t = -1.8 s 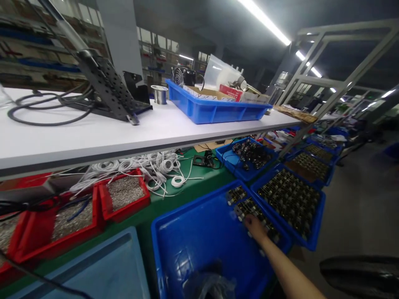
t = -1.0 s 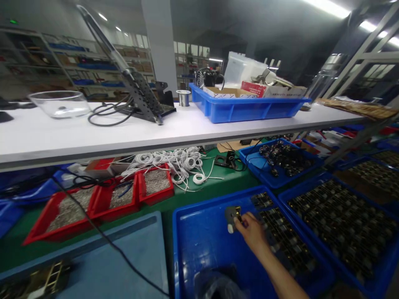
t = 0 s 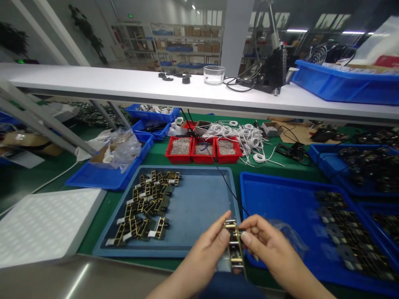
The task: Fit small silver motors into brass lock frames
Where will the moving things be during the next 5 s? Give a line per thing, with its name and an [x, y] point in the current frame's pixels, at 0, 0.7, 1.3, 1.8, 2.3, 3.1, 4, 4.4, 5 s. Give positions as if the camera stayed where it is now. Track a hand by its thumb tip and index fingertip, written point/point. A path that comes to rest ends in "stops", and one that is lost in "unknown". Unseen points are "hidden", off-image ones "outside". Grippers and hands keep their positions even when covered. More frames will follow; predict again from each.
brass lock frame with silver motor: [233, 247] [244, 246] [244, 241] [239, 234] [236, 236] [239, 236] [239, 235] [240, 242] [242, 258]
left hand: [227, 230]/[231, 214] [237, 248]/[241, 229] [233, 251]/[239, 230] [245, 267]/[232, 210] [239, 269]/[231, 215] [242, 268]/[238, 224] [238, 261]/[237, 228] [237, 277]/[235, 223] [229, 273]/[236, 225]
right hand: [241, 232]/[239, 235] [250, 226]/[250, 237] [248, 216]/[255, 231] [246, 215]/[247, 228] [246, 222]/[246, 240] [246, 252]/[244, 212] [247, 246]/[243, 215] [242, 266]/[250, 221] [244, 270]/[258, 245]

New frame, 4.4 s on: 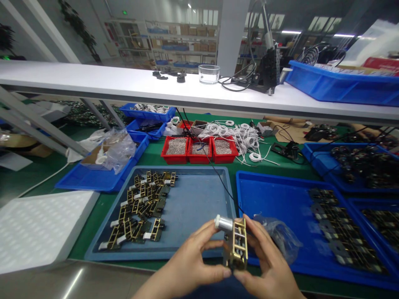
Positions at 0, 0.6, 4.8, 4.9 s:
brass lock frame with silver motor: [236, 242] [237, 258] hidden hidden
brass lock frame with silver motor: hidden hidden [297, 200] [290, 213]
left hand: [232, 277]/[231, 223] [224, 274]/[231, 226] unknown
right hand: [237, 266]/[245, 221] [239, 270]/[252, 245] [302, 204]/[300, 200] [300, 213]/[293, 208]

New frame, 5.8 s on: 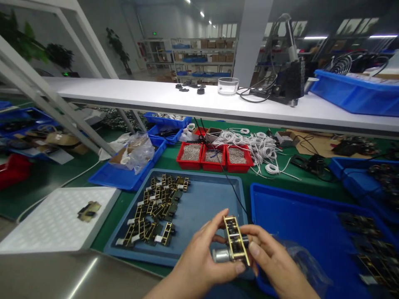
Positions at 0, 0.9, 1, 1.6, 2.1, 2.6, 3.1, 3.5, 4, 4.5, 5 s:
brass lock frame with silver motor: [234, 242] [243, 257] [244, 257] [243, 248] [244, 248] [250, 247] [246, 250] [240, 244] [237, 246] [242, 241] [240, 238]
left hand: [242, 268]/[227, 212] [241, 278]/[241, 231] [238, 270]/[241, 232] [231, 251]/[240, 238] [232, 251]/[242, 238] [233, 283]/[228, 219] [244, 288]/[231, 214] [241, 273]/[228, 211] [234, 248]/[225, 208] [247, 289]/[223, 208] [246, 276]/[230, 217]
right hand: [250, 242]/[240, 234] [254, 235]/[256, 254] [253, 234]/[255, 254] [249, 228]/[251, 247] [252, 238]/[250, 239] [260, 239]/[253, 234] [254, 240]/[248, 241] [248, 240]/[246, 246] [246, 246]/[244, 243] [251, 240]/[248, 244] [249, 236]/[248, 248]

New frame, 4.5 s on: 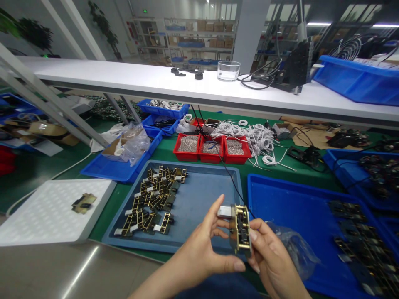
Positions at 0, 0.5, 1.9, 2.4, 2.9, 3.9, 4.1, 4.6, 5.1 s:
brass lock frame with silver motor: [240, 228] [238, 226] [238, 232] [235, 237] stops
left hand: [246, 273]/[221, 198] [244, 261]/[228, 207] [227, 232]/[228, 210] [225, 231]/[228, 212] [225, 231]/[229, 213] [225, 228]/[232, 213] stops
right hand: [249, 228]/[246, 231] [247, 224]/[246, 235] [248, 235]/[245, 242] [244, 244]/[242, 245] [242, 242]/[242, 245] [243, 244]/[243, 244] [242, 244]/[243, 244] [242, 244]/[242, 246] [241, 245]/[241, 247]

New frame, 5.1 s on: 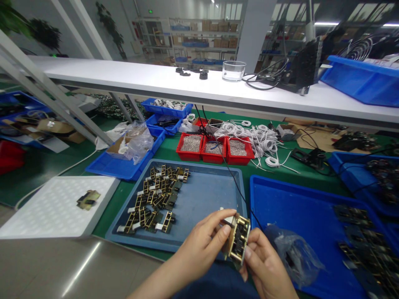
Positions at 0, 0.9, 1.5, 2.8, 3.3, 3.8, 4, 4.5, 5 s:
brass lock frame with silver motor: [238, 238] [239, 235] [240, 238] [232, 244] [233, 258] [232, 254] [233, 229] stops
left hand: [229, 227]/[237, 214] [248, 260]/[249, 226] [249, 255]/[248, 232] [237, 280]/[230, 215] [240, 277]/[233, 225] [234, 276]/[234, 219] [238, 258]/[232, 210] [236, 248]/[230, 211] [236, 246]/[229, 209]
right hand: [245, 246]/[243, 248] [258, 241]/[242, 234] [257, 237]/[237, 238] [238, 266]/[242, 236] unknown

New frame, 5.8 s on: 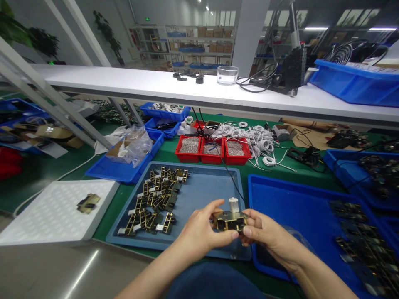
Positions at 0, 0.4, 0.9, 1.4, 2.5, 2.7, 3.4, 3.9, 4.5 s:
brass lock frame with silver motor: [230, 220] [233, 222] [236, 226] [227, 231] [214, 234] [218, 232] [236, 232] [231, 230] [228, 228]
small black plastic part: hidden hidden hidden hidden hidden [284, 250] [251, 244] [241, 238] [238, 236]
left hand: [234, 236]/[226, 202] [240, 241]/[223, 197] [248, 248]/[225, 194] [233, 251]/[224, 206] [220, 238]/[210, 218] [222, 231]/[215, 216] [248, 250]/[236, 215] [240, 241]/[231, 212] [237, 240]/[227, 210]
right hand: [241, 229]/[240, 223] [247, 233]/[235, 222] [252, 241]/[233, 220] [234, 251]/[234, 222] [275, 243]/[276, 243] [284, 239]/[283, 240] [257, 241]/[253, 244] [245, 243]/[243, 247] [247, 243]/[247, 249]

